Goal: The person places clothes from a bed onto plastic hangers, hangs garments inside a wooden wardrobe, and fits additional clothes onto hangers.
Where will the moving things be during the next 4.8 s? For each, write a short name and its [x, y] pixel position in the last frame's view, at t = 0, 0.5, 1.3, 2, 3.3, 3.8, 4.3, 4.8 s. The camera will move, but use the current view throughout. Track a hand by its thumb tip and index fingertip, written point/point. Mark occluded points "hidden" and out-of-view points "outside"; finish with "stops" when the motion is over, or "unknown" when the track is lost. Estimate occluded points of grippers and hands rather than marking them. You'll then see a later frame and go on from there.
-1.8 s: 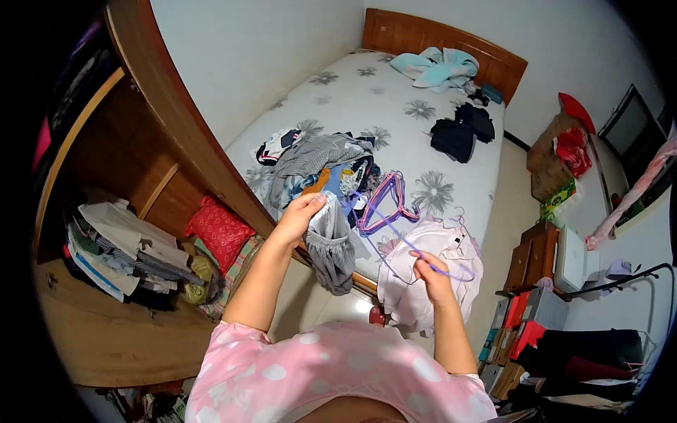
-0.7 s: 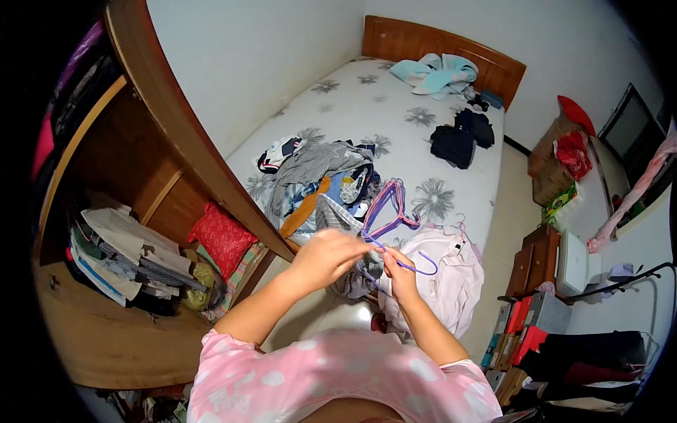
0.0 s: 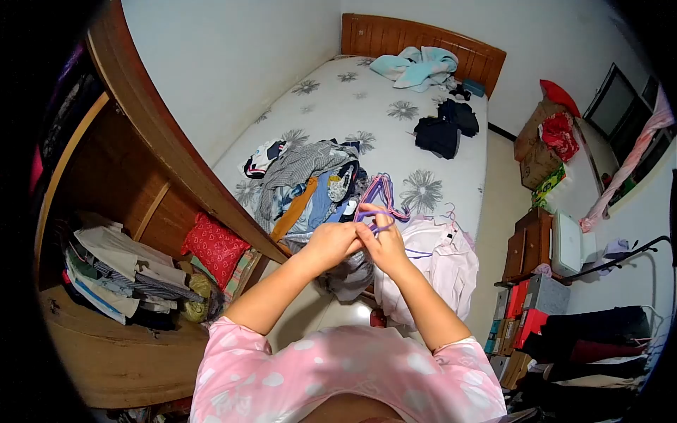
gray elastic-waist pants: [347, 275] [337, 270] [337, 264] [353, 270] [351, 261] [349, 277] [385, 299] [435, 261]
purple plastic hanger: [379, 235] [364, 222] [346, 211] [345, 223] [360, 198] [359, 223] [393, 261] [427, 228]
left hand: [364, 242]/[361, 232] [348, 217]/[334, 222] [302, 197]/[305, 212] [324, 219]/[318, 227] [291, 208]/[295, 205] [319, 233]/[319, 223] [387, 252]/[388, 254] [424, 224]/[424, 226]
right hand: [364, 224]/[368, 207] [358, 248]/[368, 231] [397, 266]/[390, 261] [420, 237]/[412, 236] [421, 225]/[430, 216] [408, 265]/[411, 255] [431, 302]/[436, 294] [469, 253]/[467, 247]

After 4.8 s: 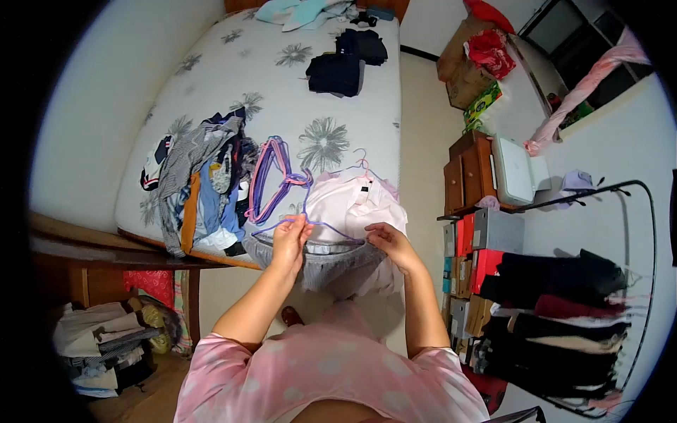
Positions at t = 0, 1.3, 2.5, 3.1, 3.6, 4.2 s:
gray elastic-waist pants: [326, 261] [336, 204] [307, 287] outside outside [140, 408]
purple plastic hanger: [306, 221] [318, 192] [283, 273] [187, 420] outside [97, 392]
pale pink collared shirt on a pink hanger: [354, 217] [342, 218] [330, 235] [222, 394] [176, 410] [132, 376]
lavender garment on a purple hanger: hidden hidden [385, 274] outside outside hidden
left hand: [301, 217]/[302, 219] [314, 188]/[311, 194] [271, 267]/[269, 269] [181, 422]/[179, 416] outside [108, 391]/[103, 386]
right hand: [371, 239]/[368, 230] [374, 181]/[376, 174] [371, 208]/[366, 199] [231, 420]/[218, 414] outside [119, 402]/[109, 394]

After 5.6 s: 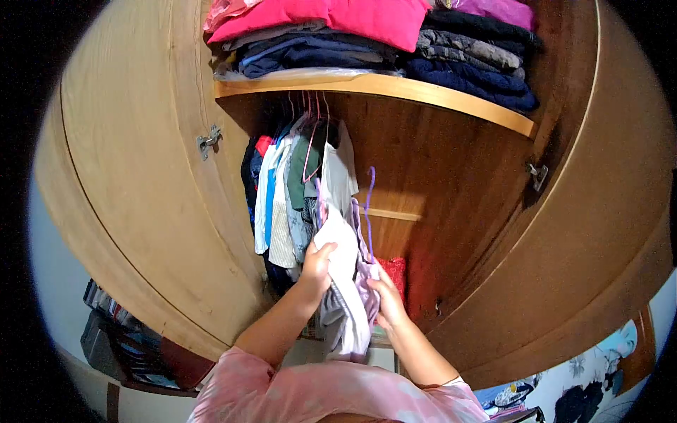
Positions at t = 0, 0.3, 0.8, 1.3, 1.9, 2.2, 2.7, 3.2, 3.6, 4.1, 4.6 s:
gray elastic-waist pants: [330, 307] hidden hidden hidden [308, 336] [334, 319] [365, 328] [347, 310] [339, 302] [326, 307] [326, 324]
purple plastic hanger: [320, 206] [312, 198] [283, 214] [265, 227] [298, 239] [348, 253] [359, 260] [340, 244] [329, 238] [316, 228] [305, 246]
pale pink collared shirt on a pink hanger: [342, 275] [333, 274] [315, 281] [302, 292] [333, 301] [377, 310] [411, 316] [391, 244] [379, 204] [350, 204] [337, 201]
lavender garment on a purple hanger: [366, 275] [368, 255] [356, 222] [334, 211] [321, 174] stops
left hand: [335, 243]/[337, 229] [328, 240]/[330, 225] [300, 261]/[302, 244] [281, 275]/[283, 257] [313, 272]/[317, 259] [367, 284]/[363, 263] [369, 269]/[374, 263] [346, 249]/[355, 241] [336, 239]/[344, 232] [320, 242]/[330, 235] [312, 259]/[321, 249]
right hand: [368, 282]/[366, 259] [376, 223]/[373, 204] [352, 160]/[355, 145] [311, 161]/[316, 142] [331, 281]/[339, 264] [359, 342]/[373, 309] [416, 320]/[412, 301] [394, 195]/[387, 195] [380, 162]/[374, 165] [325, 159]/[324, 165] [338, 194]/[346, 184]

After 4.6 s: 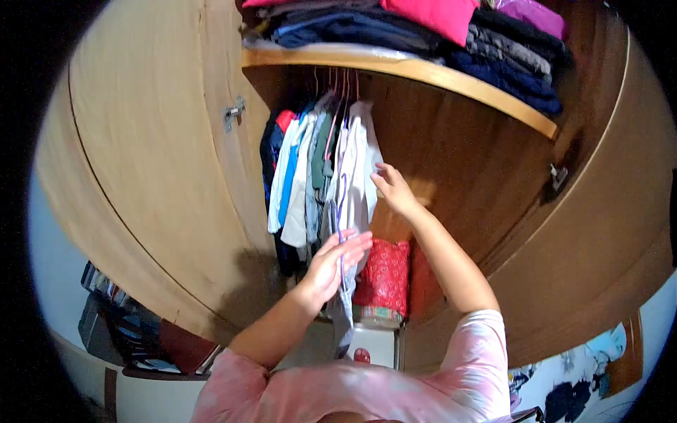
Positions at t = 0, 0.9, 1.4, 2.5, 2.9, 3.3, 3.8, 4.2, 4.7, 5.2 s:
gray elastic-waist pants: [342, 307] [415, 318] [422, 290] [363, 211] [358, 212] [361, 222] stops
purple plastic hanger: [340, 227] [421, 253] [451, 206] [368, 124] [365, 121] hidden hidden hidden hidden hidden
left hand: [348, 241]/[355, 231] [443, 276]/[447, 262] [418, 249]/[418, 238] [349, 165]/[339, 149] [347, 164]/[338, 149] [359, 201]/[358, 188] [435, 327]/[440, 328] outside outside [518, 366]/[519, 360]
right hand: [372, 175]/[377, 166] [483, 287]/[473, 276] [474, 236]/[463, 233] [355, 144]/[367, 128] [349, 146]/[361, 129] [363, 206]/[381, 187] [436, 330]/[444, 320] outside outside outside/[513, 422]

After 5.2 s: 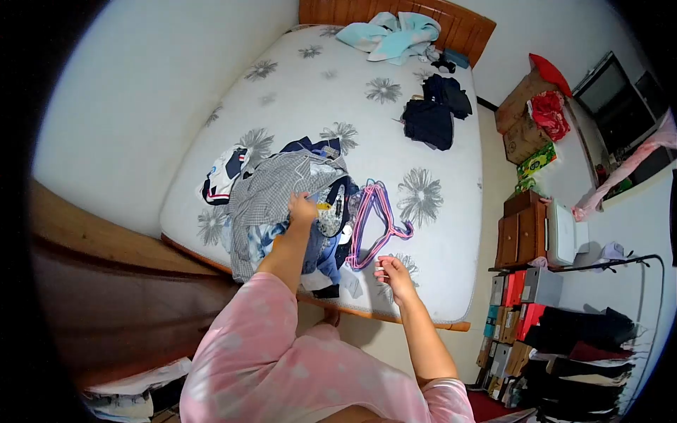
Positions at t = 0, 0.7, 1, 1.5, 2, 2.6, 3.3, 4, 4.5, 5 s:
gray checked shirt: [280, 188] [285, 182] [307, 197] [326, 203] [351, 209] [347, 218] [368, 249] [371, 244] [363, 253] [359, 247]
left hand: [310, 199]/[304, 193] [321, 200]/[318, 191] [361, 239]/[359, 226] [342, 197]/[353, 169] [334, 187]/[337, 186] [334, 234]/[340, 205] [337, 230]/[326, 217] [319, 222]/[317, 215] [325, 250]/[329, 253] [325, 254]/[331, 255]
right hand: [384, 262]/[379, 260] [378, 233]/[368, 237] [354, 213]/[343, 216] [374, 239]/[362, 231] [430, 230]/[429, 212] [415, 218]/[407, 212] [375, 218]/[370, 213] [395, 230]/[392, 224] [388, 235]/[386, 240] [385, 235]/[386, 239]

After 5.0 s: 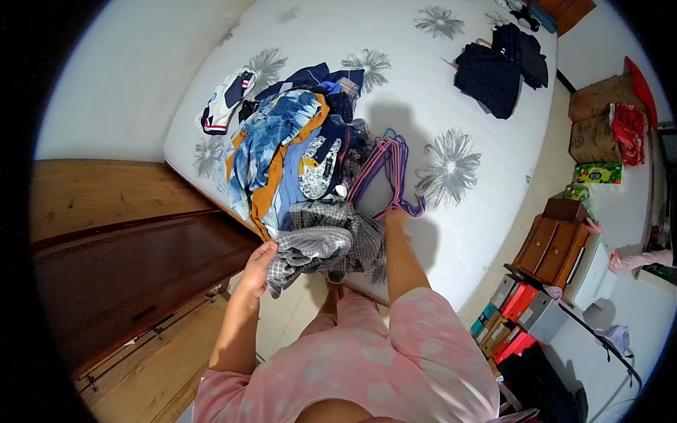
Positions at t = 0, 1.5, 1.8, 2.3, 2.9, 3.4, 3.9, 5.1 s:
gray checked shirt: [323, 241] [309, 279] [278, 325] [257, 399] [272, 418] [306, 391] [342, 403] [333, 420]
pink plastic hanger: [389, 180] [388, 186] [387, 284] [317, 400] [325, 388] [384, 391] [451, 397] [415, 410]
left hand: [275, 244]/[284, 245] [266, 275]/[276, 272] [224, 293]/[240, 285] [225, 393]/[243, 383] outside/[274, 410] [260, 398]/[265, 397] [238, 359]/[238, 340] outside/[326, 414]
right hand: [389, 206]/[390, 210] [381, 221]/[374, 226] [399, 323]/[400, 314] [337, 421]/[337, 412] [328, 411]/[329, 398] [388, 414]/[388, 404] outside/[476, 416] outside/[414, 418]

